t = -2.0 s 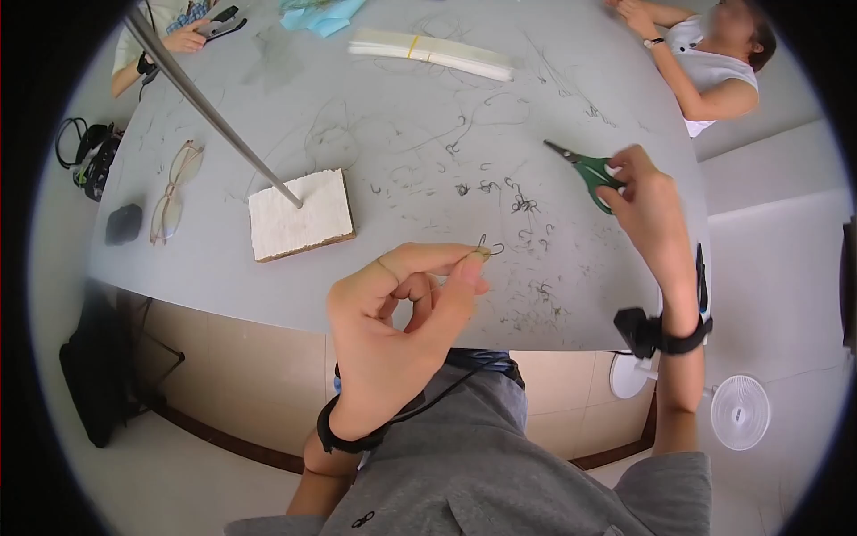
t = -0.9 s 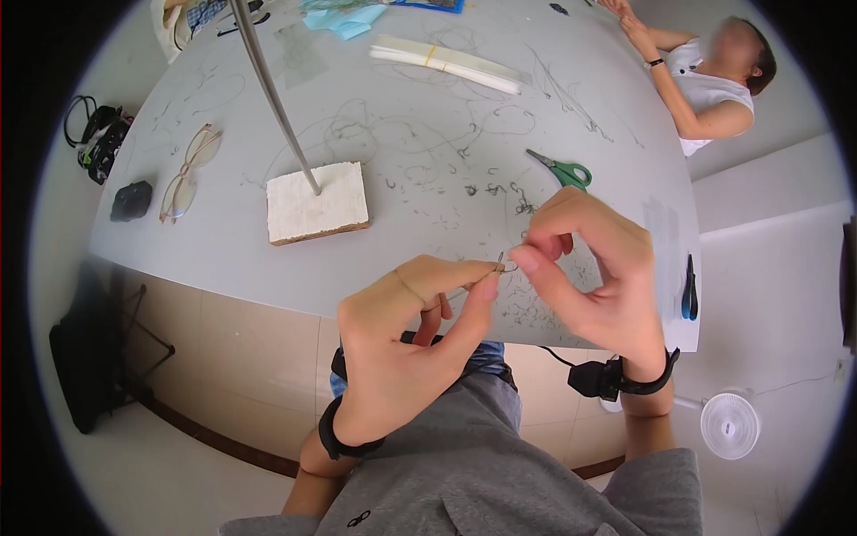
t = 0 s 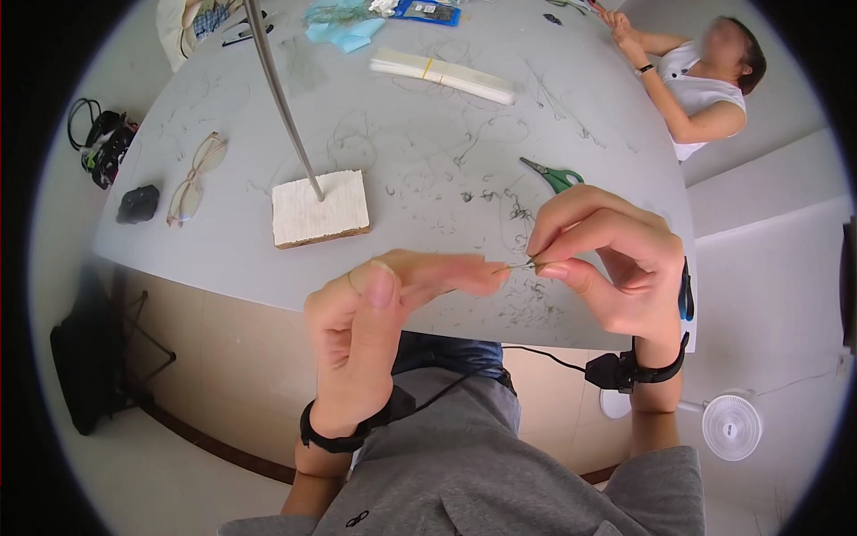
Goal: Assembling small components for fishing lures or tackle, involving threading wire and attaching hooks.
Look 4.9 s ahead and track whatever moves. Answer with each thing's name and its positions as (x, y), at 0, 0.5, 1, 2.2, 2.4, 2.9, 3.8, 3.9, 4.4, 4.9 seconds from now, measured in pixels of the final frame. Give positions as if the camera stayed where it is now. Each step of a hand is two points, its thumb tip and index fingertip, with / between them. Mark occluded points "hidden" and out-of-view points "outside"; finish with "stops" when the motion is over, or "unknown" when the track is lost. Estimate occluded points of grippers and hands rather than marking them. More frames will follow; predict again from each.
fishing hooks with thin line: (532, 264) (564, 243) (450, 41) (297, 1) outside (281, 26) hidden hidden hidden hidden
clear plastic sleeve: hidden hidden hidden hidden hidden hidden (640, 266) (641, 266) (644, 265) (677, 233)
left hand: (411, 268)/(468, 255) (276, 334)/(302, 352) (193, 264)/(196, 264) (210, 201)/(217, 204) (260, 202)/(267, 188) (244, 272)/(250, 232) (303, 287)/(315, 253) (305, 289)/(314, 255) (304, 289)/(317, 263) (329, 294)/(346, 269)
right hand: (542, 270)/(555, 263) (573, 248)/(592, 242) (507, 48)/(512, 8) outside outside (569, 19)/(570, 26) (654, 243)/(666, 248) (655, 241)/(666, 247) (661, 241)/(667, 245) (686, 226)/(698, 224)

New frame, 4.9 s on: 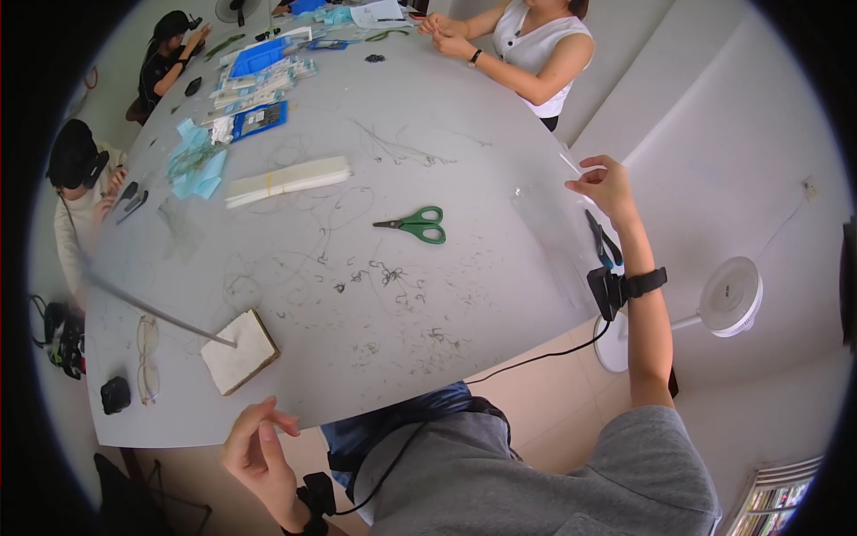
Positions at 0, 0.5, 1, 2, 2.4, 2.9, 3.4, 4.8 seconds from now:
fishing hooks with thin line: hidden hidden (93, 274) (100, 273) (105, 267) (120, 255) (134, 245) hidden
clear plastic sleeve: (565, 194) (438, 107) (81, 158) hidden hidden (66, 181) (149, 282) hidden
left hand: (266, 420)/(269, 396) (380, 379)/(330, 294) (209, 367)/(224, 355) unknown
right hand: (570, 183)/(581, 173) (379, 236)/(397, 196) (80, 261)/(97, 245) (120, 285)/(113, 272) (120, 285)/(114, 273) (179, 308)/(158, 270) (165, 288)/(152, 274) unknown

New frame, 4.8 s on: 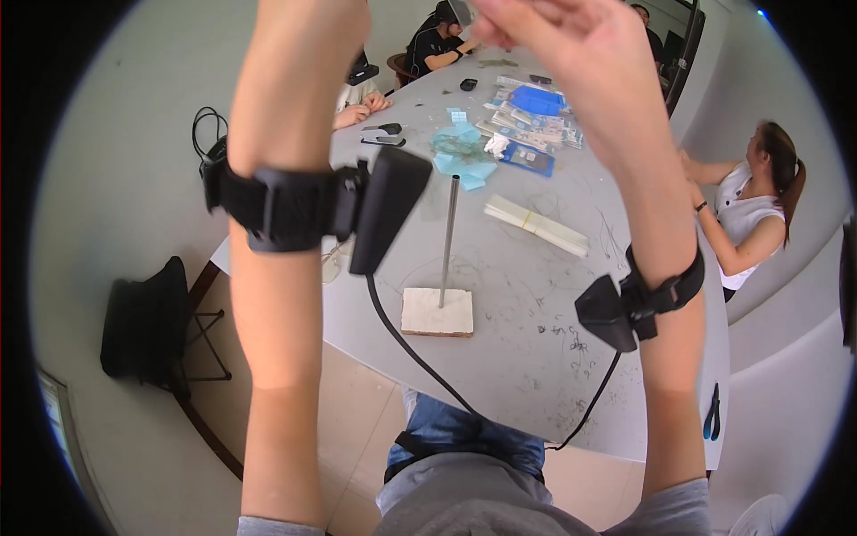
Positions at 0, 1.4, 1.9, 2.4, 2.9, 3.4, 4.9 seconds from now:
fishing hooks with thin line: hidden hidden hidden hidden hidden (589, 371) (569, 318)
right hand: outside/(475, 2) (489, 140)/(498, 136) (672, 258)/(678, 256) (663, 274)/(665, 271) (675, 254)/(672, 261) (579, 378)/(580, 373) (537, 360)/(528, 346)

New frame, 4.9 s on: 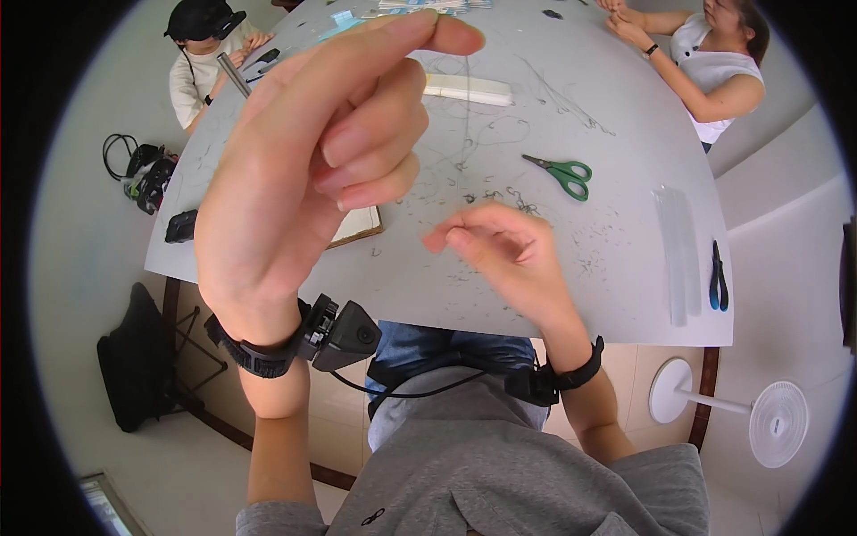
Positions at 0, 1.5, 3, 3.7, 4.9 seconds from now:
fishing hooks with thin line: (462, 165) (463, 200) (455, 220) (461, 288) (482, 302)
left hand: (364, 27)/(431, 44) (420, 14)/(459, 12) (293, 87)/(368, 49) (429, 304)/(416, 197) (461, 311)/(470, 300)
right hand: (457, 240)/(441, 223) (490, 222)/(487, 200) (473, 235)/(479, 224) (493, 297)/(489, 279) (494, 314)/(500, 295)

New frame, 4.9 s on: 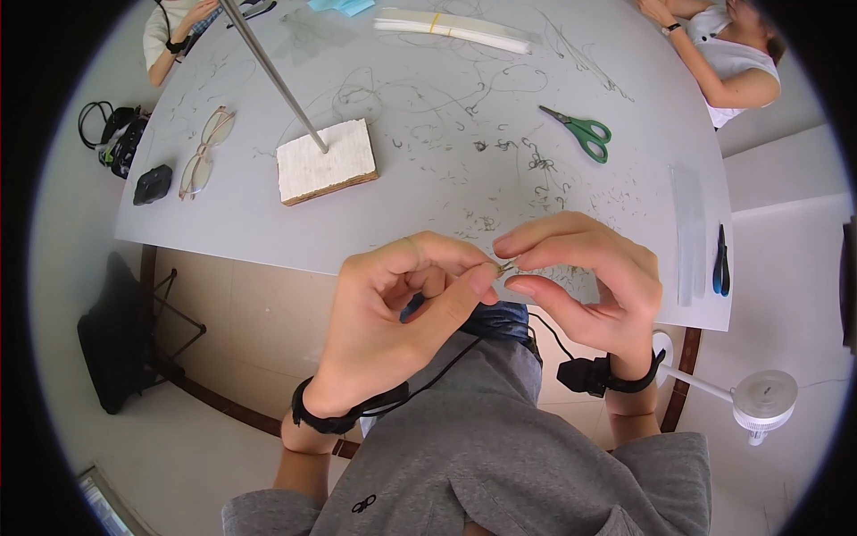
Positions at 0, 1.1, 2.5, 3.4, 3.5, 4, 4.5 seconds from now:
fishing hooks with thin line: (505, 268) (503, 268) (513, 280) (504, 252) (503, 252) (472, 248) (481, 240)
left hand: (479, 278)/(490, 264) (480, 270)/(485, 266) (487, 292)/(500, 278) (480, 277)/(488, 262) (481, 276)/(489, 261) (452, 258)/(456, 247) (468, 253)/(476, 243)
right hand: (516, 282)/(530, 261) (520, 271)/(532, 267) (530, 277)/(540, 269) (496, 268)/(521, 245) (495, 269)/(518, 247) (653, 225)/(672, 209) (713, 264)/(720, 272)

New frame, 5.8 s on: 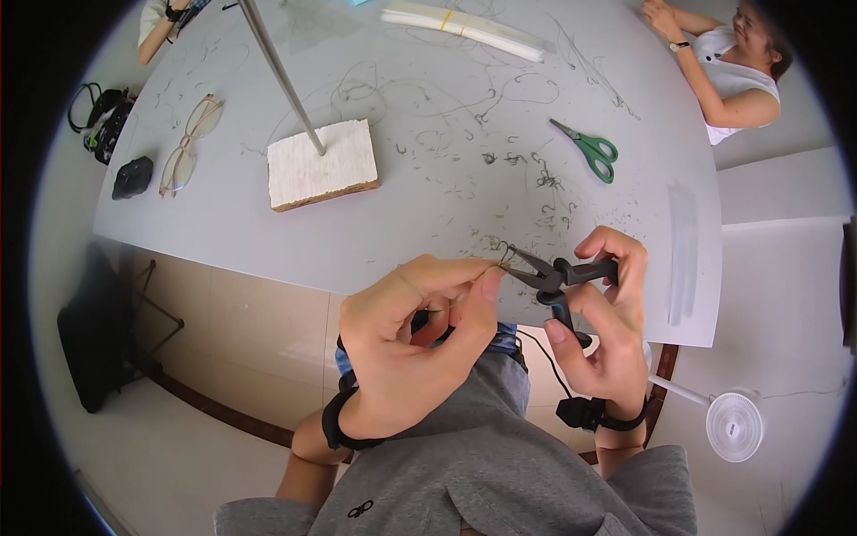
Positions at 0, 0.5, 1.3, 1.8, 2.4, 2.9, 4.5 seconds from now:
green-handled scissors: (589, 147) (589, 147) (589, 147) (589, 147) (622, 145) (578, 235) (550, 253)
black and blue pliers: (557, 277) (552, 277) (717, 277) (714, 275) (705, 267) stops
fishing hooks with thin line: (506, 255) (500, 253) (469, 262) (473, 260) (466, 244) (477, 230) hidden
left hand: (488, 283)/(485, 268) (485, 284)/(484, 270) (450, 281)/(454, 272) (456, 279)/(461, 262) (444, 268)/(448, 253) (457, 257)/(466, 242) unknown
right hand: (545, 331)/(557, 313) (552, 320)/(566, 303) (708, 281)/(712, 286) (697, 214)/(703, 203) (629, 165)/(631, 156) (560, 270)/(595, 221) (556, 287)/(588, 249)

